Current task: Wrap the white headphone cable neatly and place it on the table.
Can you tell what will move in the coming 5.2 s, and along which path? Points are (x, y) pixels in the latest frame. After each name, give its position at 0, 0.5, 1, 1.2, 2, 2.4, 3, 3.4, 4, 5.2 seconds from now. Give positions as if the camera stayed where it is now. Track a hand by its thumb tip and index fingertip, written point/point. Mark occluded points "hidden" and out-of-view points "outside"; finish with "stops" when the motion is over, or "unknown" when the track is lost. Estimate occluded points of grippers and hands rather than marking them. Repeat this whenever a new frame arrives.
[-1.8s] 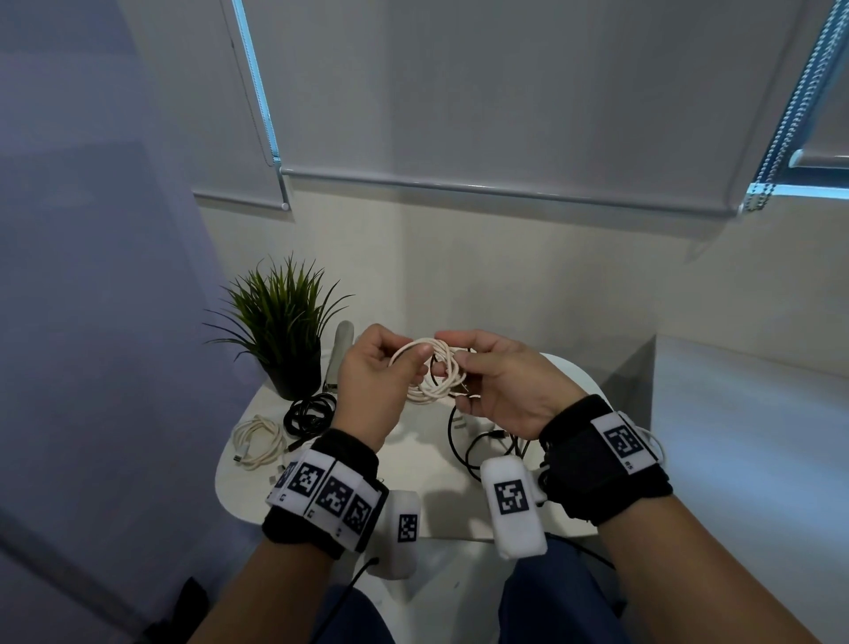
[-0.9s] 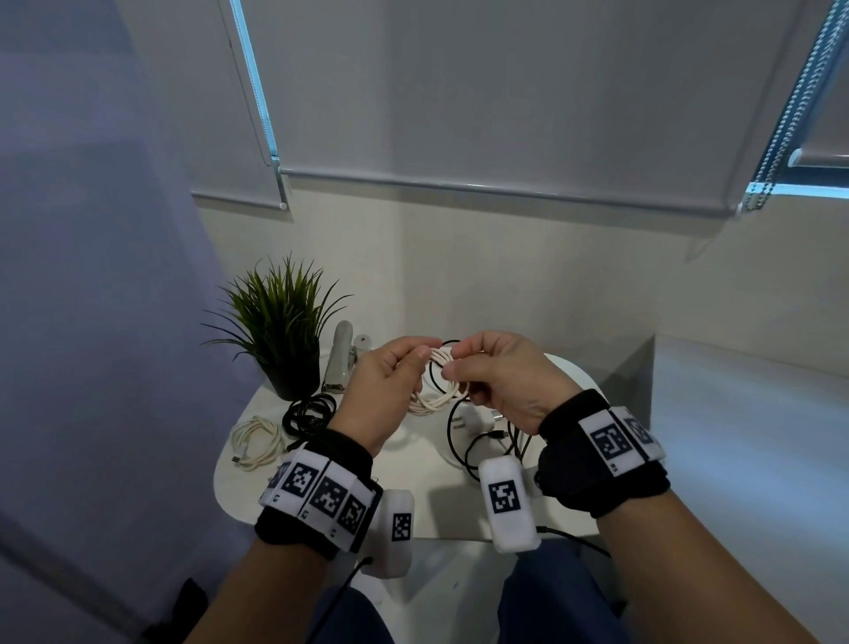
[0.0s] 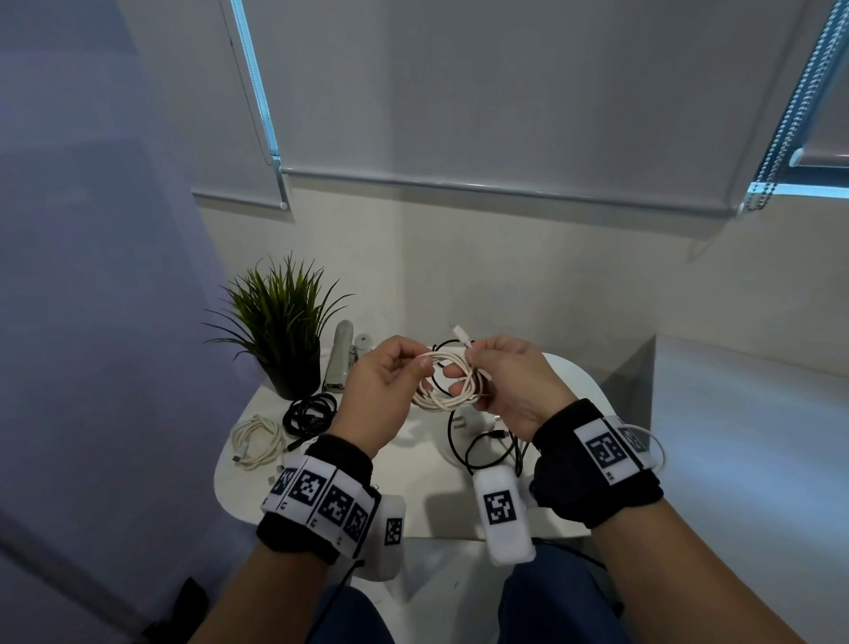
white headphone cable: (446, 378) (442, 379) (443, 378) (445, 378) (449, 387) (455, 384) (457, 387) (458, 394) (442, 386) (436, 381)
left hand: (426, 360)/(433, 358) (423, 352)/(430, 355) (421, 347)/(426, 355) (426, 355)/(433, 364) (425, 371)/(437, 373) (430, 372)/(441, 370) (442, 369)/(455, 366) (446, 374)/(440, 381) (436, 358)/(438, 354) (420, 360)/(427, 354)
right hand: (470, 354)/(467, 351) (461, 356)/(442, 360) (447, 356)/(437, 360) (452, 357)/(441, 356) (448, 365)/(444, 354) (459, 352)/(444, 347) (465, 349)/(445, 345) (462, 353)/(446, 347) (446, 362)/(432, 350) (449, 349)/(436, 353)

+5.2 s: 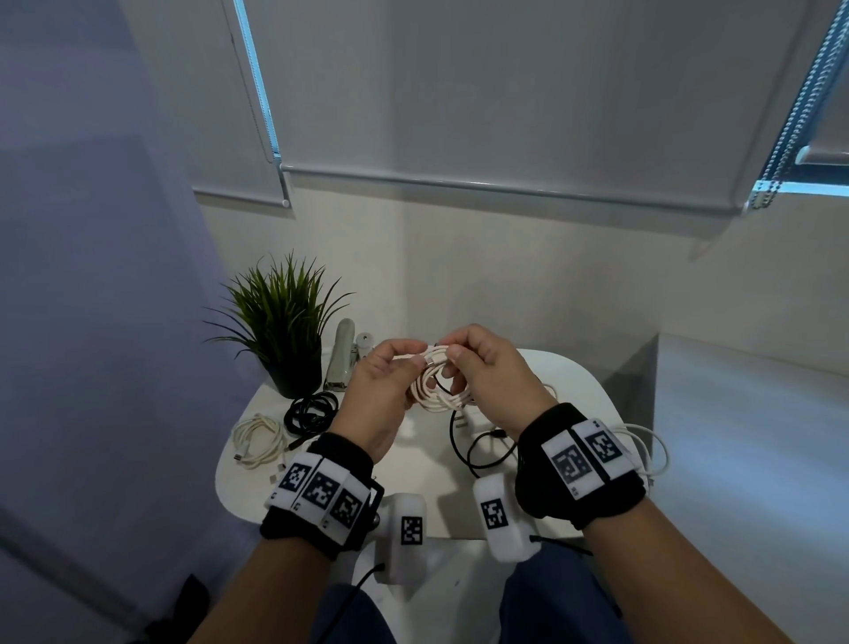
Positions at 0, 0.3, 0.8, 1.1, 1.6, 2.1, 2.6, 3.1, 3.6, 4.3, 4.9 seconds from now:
white headphone cable: (438, 380) (450, 380) (448, 384) (440, 380) (440, 383) (432, 379) (427, 379) (399, 400) (394, 405) (402, 398) (408, 390)
left hand: (422, 358)/(429, 353) (443, 363)/(453, 361) (442, 366)/(442, 360) (446, 357)/(440, 358) (438, 359)/(435, 356) (427, 350)/(425, 347) (408, 346)/(421, 357) (382, 359)/(397, 372) (390, 365)/(392, 381) (391, 362)/(400, 378) (391, 347)/(399, 366)
right hand: (451, 348)/(438, 352) (462, 347)/(447, 350) (468, 354)/(450, 350) (452, 349)/(439, 347) (454, 355)/(435, 353) (436, 357)/(428, 348) (437, 371)/(434, 359) (427, 404)/(420, 388) (433, 393)/(422, 380) (409, 406)/(419, 385) (408, 374)/(421, 378)

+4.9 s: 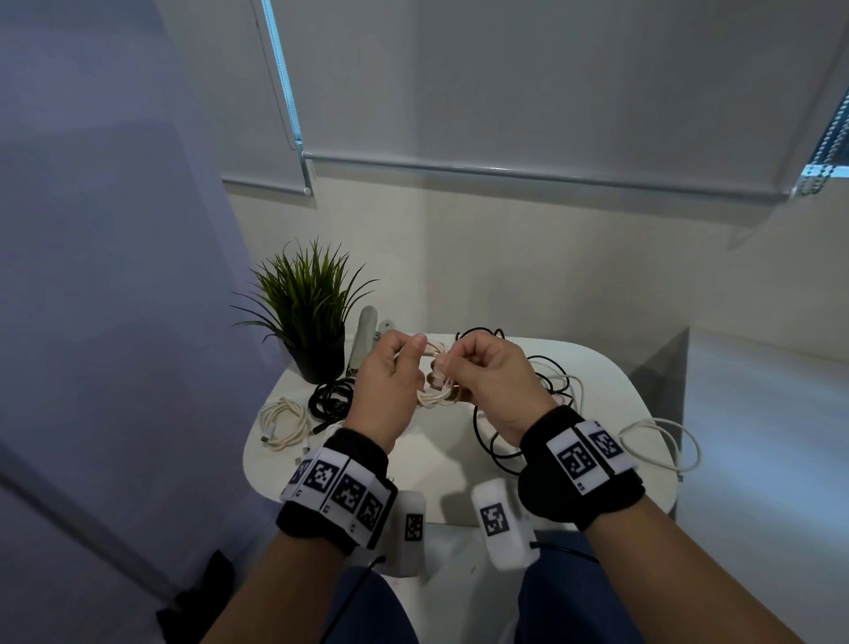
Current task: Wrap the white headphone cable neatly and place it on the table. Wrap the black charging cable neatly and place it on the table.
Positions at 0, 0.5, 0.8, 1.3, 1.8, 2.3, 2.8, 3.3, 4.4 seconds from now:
white headphone cable: (435, 377) (445, 377) (419, 388) (379, 422) (351, 426) (359, 423) (390, 423) (434, 423) (434, 423)
black charging cable: (541, 376) (541, 376) (541, 376) (541, 376) (541, 376) (541, 376) (541, 376) (512, 382) (485, 311)
left hand: (418, 334)/(425, 354) (428, 337)/(435, 354) (410, 343)/(416, 358) (360, 407)/(354, 399) (360, 447)/(369, 417) (367, 431)/(377, 410) (421, 412)/(425, 395) (485, 403)/(486, 388) (439, 288)/(438, 274)
right hand: (435, 362)/(448, 366) (444, 366)/(453, 350) (437, 372)/(444, 359) (413, 398)/(417, 392) (387, 407)/(393, 405) (402, 388)/(398, 393) (480, 355)/(476, 369) (542, 395)/(531, 392) (501, 372)/(496, 370)

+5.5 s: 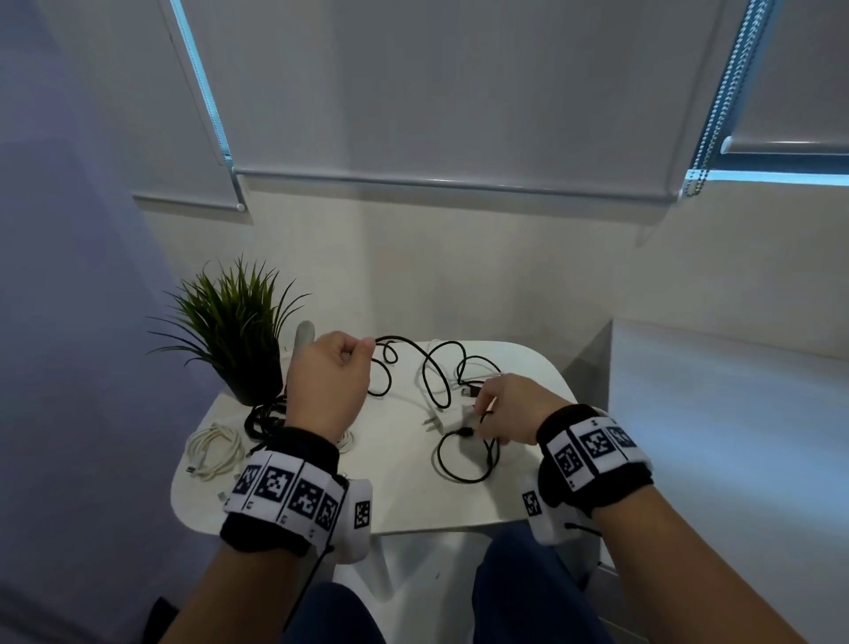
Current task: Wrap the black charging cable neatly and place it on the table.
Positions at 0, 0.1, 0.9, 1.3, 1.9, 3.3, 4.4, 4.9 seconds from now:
black charging cable: (422, 361) (419, 363) (391, 324) (376, 318) (413, 347) (437, 354) (412, 370) (425, 354)
second black cable: (470, 451) (489, 455) (492, 430) stops
left hand: (367, 335)/(366, 361) (361, 339)/(361, 365) (351, 268)/(342, 269) (342, 281)/(357, 249) (407, 375)/(425, 376) (382, 302)/(403, 286) (378, 396)/(391, 377) (357, 319)/(367, 330)
right hand: (477, 429)/(478, 418) (495, 417)/(484, 409) (492, 380)/(490, 390) (444, 383)/(457, 332) (395, 353)/(386, 376) (484, 321)/(488, 321) (426, 308)/(409, 318) (456, 292)/(441, 301)

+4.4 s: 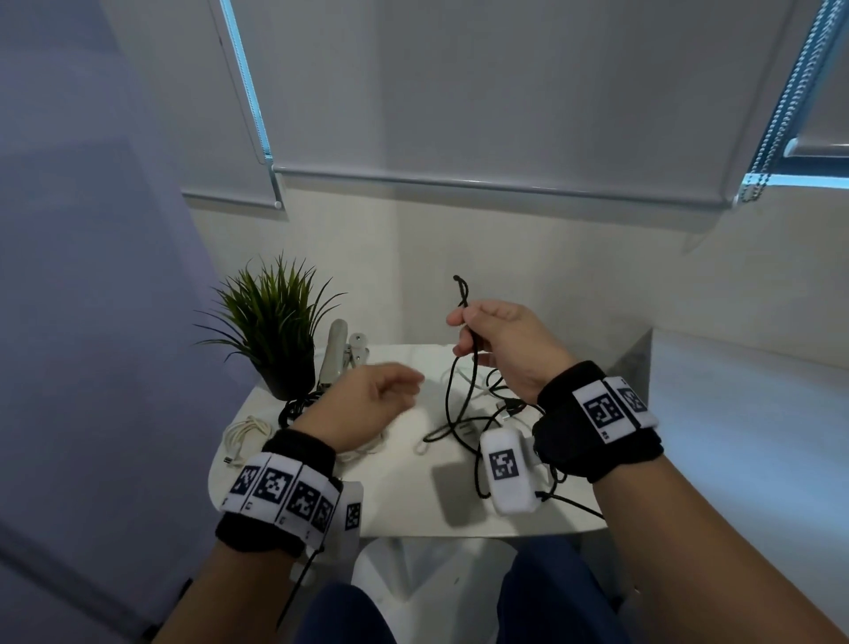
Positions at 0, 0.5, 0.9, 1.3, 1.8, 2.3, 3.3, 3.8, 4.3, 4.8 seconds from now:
black charging cable: (463, 378) (476, 363) (471, 369) (464, 395) (469, 415) (467, 405) (456, 401) (471, 425) (447, 417) (487, 378)
left hand: (413, 399)/(427, 380) (394, 320)/(404, 332) (399, 339)/(402, 349) (447, 393)/(449, 387) (437, 338)/(445, 335) (383, 321)/(394, 319) (426, 310)/(431, 323) (480, 390)/(495, 380) (445, 335)/(451, 340) (458, 394)/(477, 371)
right hand: (465, 312)/(448, 321) (497, 297)/(483, 306) (504, 319)/(499, 317) (454, 327)/(462, 323) (461, 358)/(458, 347) (491, 331)/(488, 358) (487, 330)/(482, 369) (544, 283)/(516, 290) (488, 348)/(485, 377) (547, 281)/(532, 306)

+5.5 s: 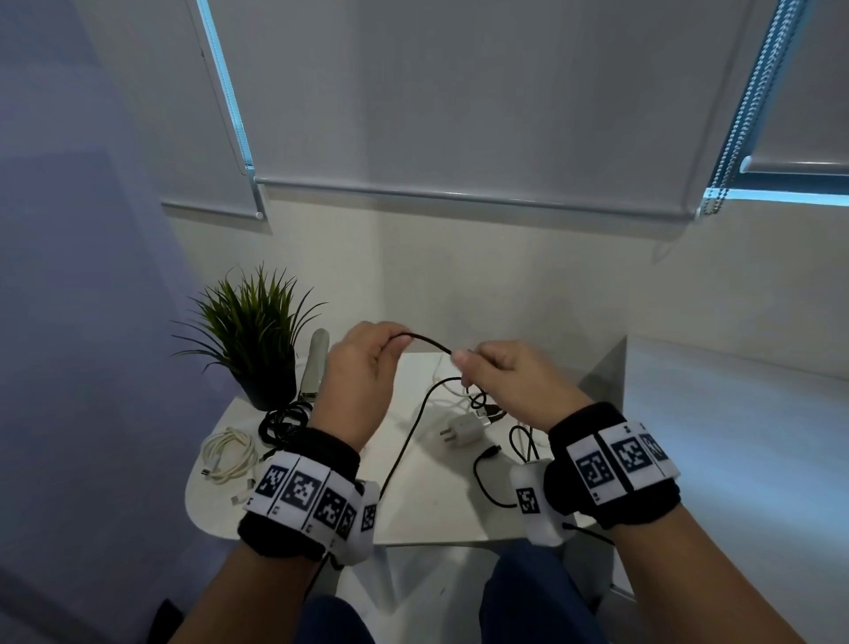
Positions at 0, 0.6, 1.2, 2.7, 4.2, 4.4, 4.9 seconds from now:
black charging cable: (424, 378) (460, 372) (438, 367) (447, 350) (461, 324) (457, 316) (465, 282)
left hand: (401, 334)/(409, 331) (437, 416)/(449, 407) (411, 358)/(415, 357) (418, 344)/(428, 349) (425, 312)/(434, 320) (427, 304)/(432, 307) (426, 334)/(417, 325)
right hand: (454, 351)/(468, 383) (496, 298)/(474, 299) (459, 348)/(470, 370) (443, 355)/(459, 377) (449, 328)/(474, 346) (459, 307)/(471, 345) (494, 231)/(479, 277)

